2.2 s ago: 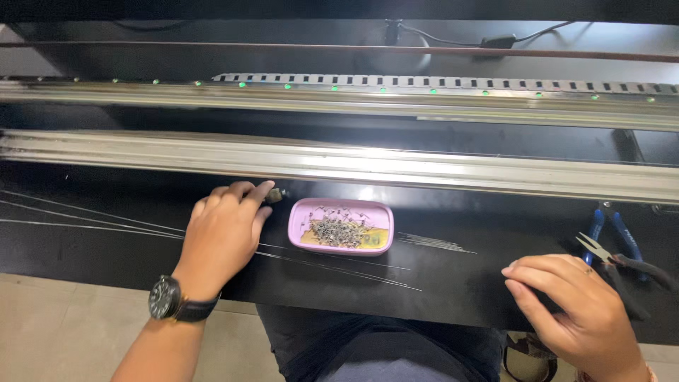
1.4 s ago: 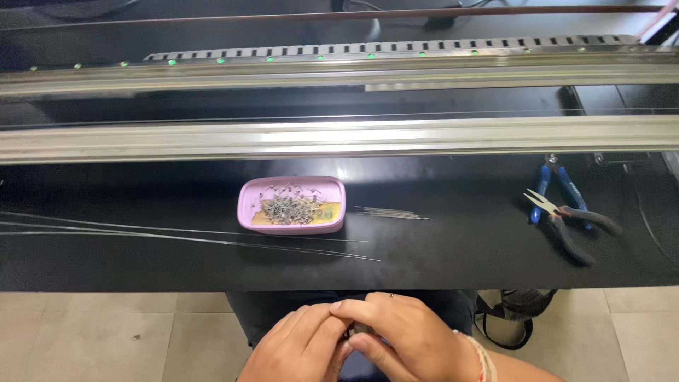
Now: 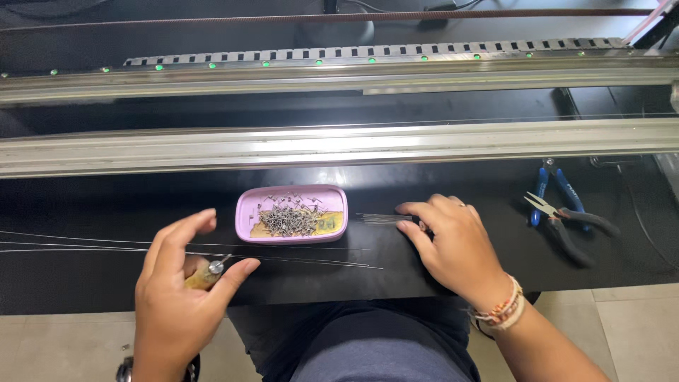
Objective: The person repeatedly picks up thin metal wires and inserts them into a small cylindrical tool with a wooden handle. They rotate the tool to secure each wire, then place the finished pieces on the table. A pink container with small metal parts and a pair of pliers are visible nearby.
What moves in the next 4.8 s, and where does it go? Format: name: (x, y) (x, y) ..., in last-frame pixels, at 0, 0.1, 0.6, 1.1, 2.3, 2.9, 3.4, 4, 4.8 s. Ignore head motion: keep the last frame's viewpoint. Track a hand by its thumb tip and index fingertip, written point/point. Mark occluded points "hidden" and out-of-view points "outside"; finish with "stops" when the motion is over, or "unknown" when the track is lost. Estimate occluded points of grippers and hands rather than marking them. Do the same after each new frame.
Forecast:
wooden-handled tool with thin metal pin: (206, 276) (216, 266) (251, 276) (353, 308) (416, 354) (406, 354) (410, 369) (402, 351) (391, 336)
short wooden barrel winding tool: hidden hidden hidden (475, 246) (471, 265) (478, 307) (472, 323) (471, 310) (454, 330)
short thin metal wire: hidden hidden hidden (417, 258) (426, 296) (406, 292) (419, 309) (404, 295) (394, 283)
left hand: (247, 256)/(211, 215) (255, 257)/(218, 202) (289, 264)/(242, 213) (367, 323)/(379, 292) (414, 351)/(420, 337) (408, 347)/(406, 322) (418, 364)/(413, 339) (402, 338)/(401, 328) (391, 328)/(390, 309)
right hand: (402, 227)/(402, 210) (403, 222)/(402, 221) (424, 217)/(417, 217) (435, 223)/(428, 226) (434, 277)/(426, 294) (473, 321)/(495, 312) (430, 305)/(412, 305) (454, 314)/(445, 297) (445, 344)/(443, 310)

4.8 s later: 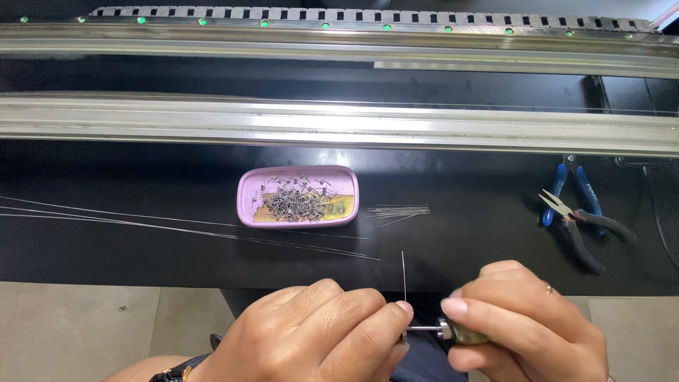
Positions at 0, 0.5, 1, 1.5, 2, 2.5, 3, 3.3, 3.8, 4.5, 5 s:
wooden-handled tool with thin metal pin: (398, 336) (391, 334) (381, 312) (377, 294) (378, 286) (374, 282) (368, 273) (296, 244) (306, 262) (400, 330) (413, 337)
short wooden barrel winding tool: (465, 331) (434, 328) (432, 315) (425, 299) (423, 293) (421, 289) (415, 274) (467, 220) (460, 220) (470, 251) (481, 288)
short thin metal wire: (404, 278) (403, 282) (400, 292) (398, 303) (395, 314) (385, 288) (376, 264) hidden hidden hidden hidden
short thin metal wire: hidden hidden hidden hidden hidden hidden hidden hidden hidden (428, 302) (423, 282)
left hand: (398, 328)/(398, 307) (401, 343)/(396, 309) (391, 306)/(397, 303) (390, 291)/(392, 282) (389, 280)/(389, 274) (389, 278)/(390, 272) (364, 279)/(363, 264) (313, 253)/(323, 242) (321, 260)/(321, 216) (417, 354)/(426, 299) (421, 337)/(415, 317)
right hand: (453, 345)/(453, 309) (433, 326)/(439, 293) (470, 322)/(435, 335) (455, 297)/(412, 295) (457, 292)/(418, 299) (450, 304)/(410, 293) (422, 296)/(409, 251) (446, 228)/(440, 208) (440, 211)/(437, 212) (456, 260)/(435, 273) (451, 291)/(439, 279)

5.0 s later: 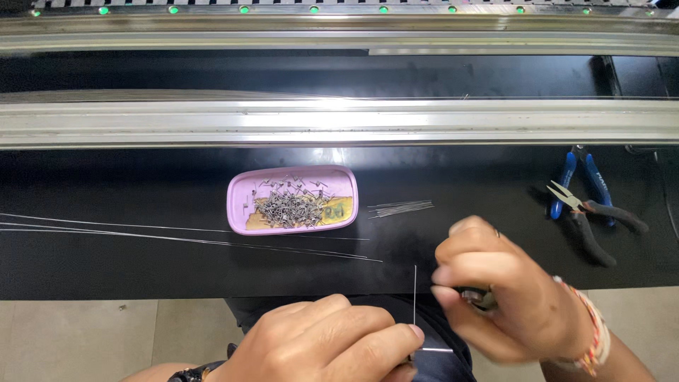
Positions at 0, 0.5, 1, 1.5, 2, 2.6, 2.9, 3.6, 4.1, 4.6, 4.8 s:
wooden-handled tool with thin metal pin: (404, 358) (394, 350) (376, 334) (370, 314) (366, 304) (362, 300) (364, 295) (319, 276) (283, 251) (377, 328) (389, 335)
short wooden barrel winding tool: (477, 297) (469, 340) (427, 326) (422, 314) (419, 306) (413, 302) (416, 296) (452, 245) hidden hidden hidden
short thin metal wire: (415, 296) (398, 289) (392, 283) (379, 292) hidden hidden hidden (350, 261) hidden hidden hidden
left hand: (414, 358)/(407, 335) (400, 351)/(393, 323) (389, 343)/(388, 308) (384, 307)/(385, 307) (375, 299)/(377, 294) (372, 295)/(372, 288) (375, 292)/(378, 287) (330, 271)/(339, 269) (295, 249)/(289, 209) (397, 351)/(405, 286) (406, 351)/(415, 304)
right hand: (446, 300)/(433, 289) (467, 358)/(454, 308) (427, 347)/(438, 293) (453, 340)/(409, 305) (453, 330)/(405, 303) (429, 318)/(417, 324) (442, 313)/(412, 302) (449, 254)/(442, 240) (432, 213)/(429, 213) (446, 251)/(427, 261) (442, 257)/(424, 269)

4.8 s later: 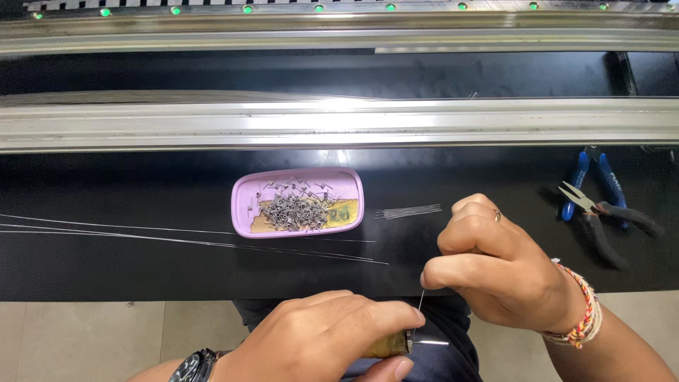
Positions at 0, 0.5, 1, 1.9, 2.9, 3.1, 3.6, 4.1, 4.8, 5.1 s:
wooden-handled tool with thin metal pin: (389, 344) (400, 348) (381, 338) (355, 316) (357, 300) (358, 298) (360, 295) (295, 263) (261, 248) (299, 278)
short wooden barrel winding tool: hidden (473, 294) (451, 331) (399, 314) (403, 304) (415, 300) (415, 298) (463, 226) (469, 218) (483, 223)
short thin metal wire: (420, 308) (405, 288) (387, 278) hidden hidden (377, 279) hidden hidden hidden hidden
left hand: (407, 360)/(416, 312) (406, 350)/(402, 327) (389, 341)/(385, 312) (365, 320)/(375, 313) (367, 304)/(370, 296) (371, 301)/(371, 294) (362, 304)/(366, 291) (316, 270)/(323, 259) (259, 245)/(286, 228) (287, 245)/(305, 202)
right hand: (444, 263)/(426, 275) (464, 298)/(462, 296) (458, 360)/(438, 301) (428, 351)/(406, 287) (423, 333)/(400, 285) (433, 311)/(411, 277) (437, 302)/(407, 279) (447, 235)/(437, 213) (448, 211)/(444, 212) (455, 210)/(449, 211)

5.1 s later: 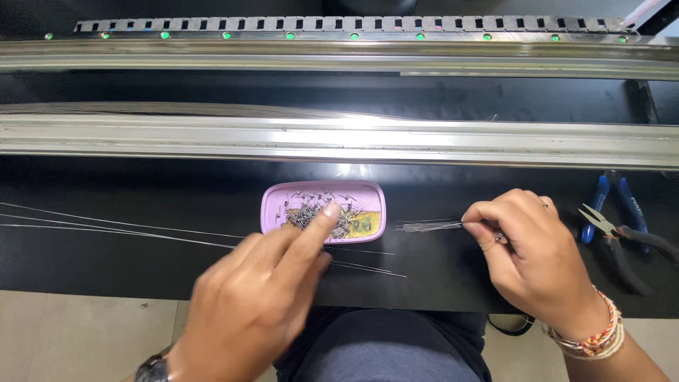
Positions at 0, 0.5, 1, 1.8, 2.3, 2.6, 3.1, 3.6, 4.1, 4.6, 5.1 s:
wooden-handled tool with thin metal pin: (326, 278) (400, 339) (416, 354) (399, 328) (396, 329) (386, 310) (387, 303) (387, 297) (388, 294) (387, 288) (289, 248)
short wooden barrel winding tool: (501, 238) (500, 258) (483, 286) (456, 329) (440, 327) (440, 319) (438, 311) (436, 307) (432, 302) (444, 286) (478, 235)
short thin metal wire: hidden (439, 314) (435, 304) (408, 276) (416, 331) (395, 285) hidden hidden hidden (399, 282) hidden
left hand: (314, 247)/(334, 207) (424, 363)/(429, 307) (432, 357)/(430, 337) (410, 332)/(409, 307) (404, 335)/(403, 306) (399, 310)/(402, 303) (398, 303)/(397, 296) (399, 293)/(399, 290) (397, 289)/(402, 287) (389, 294)/(382, 280) (280, 243)/(334, 212)
right hand: (473, 224)/(468, 225) (470, 263)/(450, 276) (468, 280)/(444, 293) (471, 354)/(457, 301) (468, 354)/(444, 307) (473, 348)/(429, 297) (468, 328)/(426, 312) (460, 332)/(419, 296) (456, 333)/(429, 276) (445, 309)/(437, 257) (455, 232)/(453, 224)

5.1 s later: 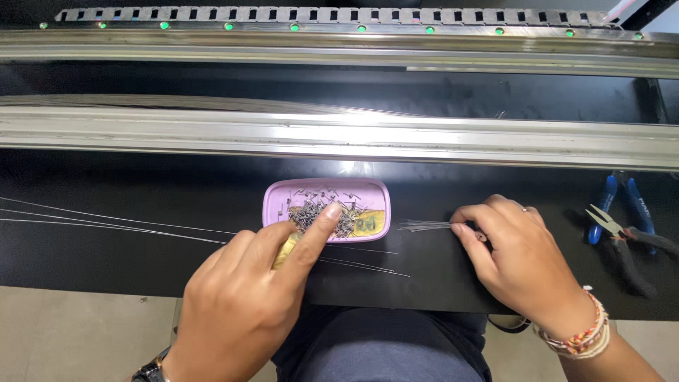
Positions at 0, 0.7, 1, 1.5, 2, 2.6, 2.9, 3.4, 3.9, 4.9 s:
wooden-handled tool with thin metal pin: (286, 249) (376, 311) (397, 334) (418, 358) (420, 348) (401, 341) (400, 325) (399, 312) (398, 307) (404, 301)
short wooden barrel winding tool: (481, 236) (495, 235) (494, 255) (492, 297) (489, 351) (453, 337) (456, 334) (451, 321) (450, 317) (448, 299)
short thin metal wire: hidden hidden (446, 314) (448, 320) (430, 287) (426, 285) (407, 309) hidden hidden (413, 295)
left hand: (278, 244)/(334, 213) (402, 332)/(399, 274) (418, 358)/(425, 294) (437, 368)/(440, 338) (425, 343)/(420, 325) (416, 349)/(414, 316) (419, 325)/(421, 316) (418, 312)/(419, 303) (410, 309)/(412, 299) (399, 308)/(402, 293)
right hand: (457, 232)/(455, 224) (470, 220)/(465, 220) (485, 260)/(463, 270) (478, 279)/(453, 292) (496, 341)/(484, 329) (458, 336)/(457, 304) (491, 339)/(451, 339) (486, 319)/(437, 305) (488, 328)/(441, 316) (454, 328)/(437, 272)

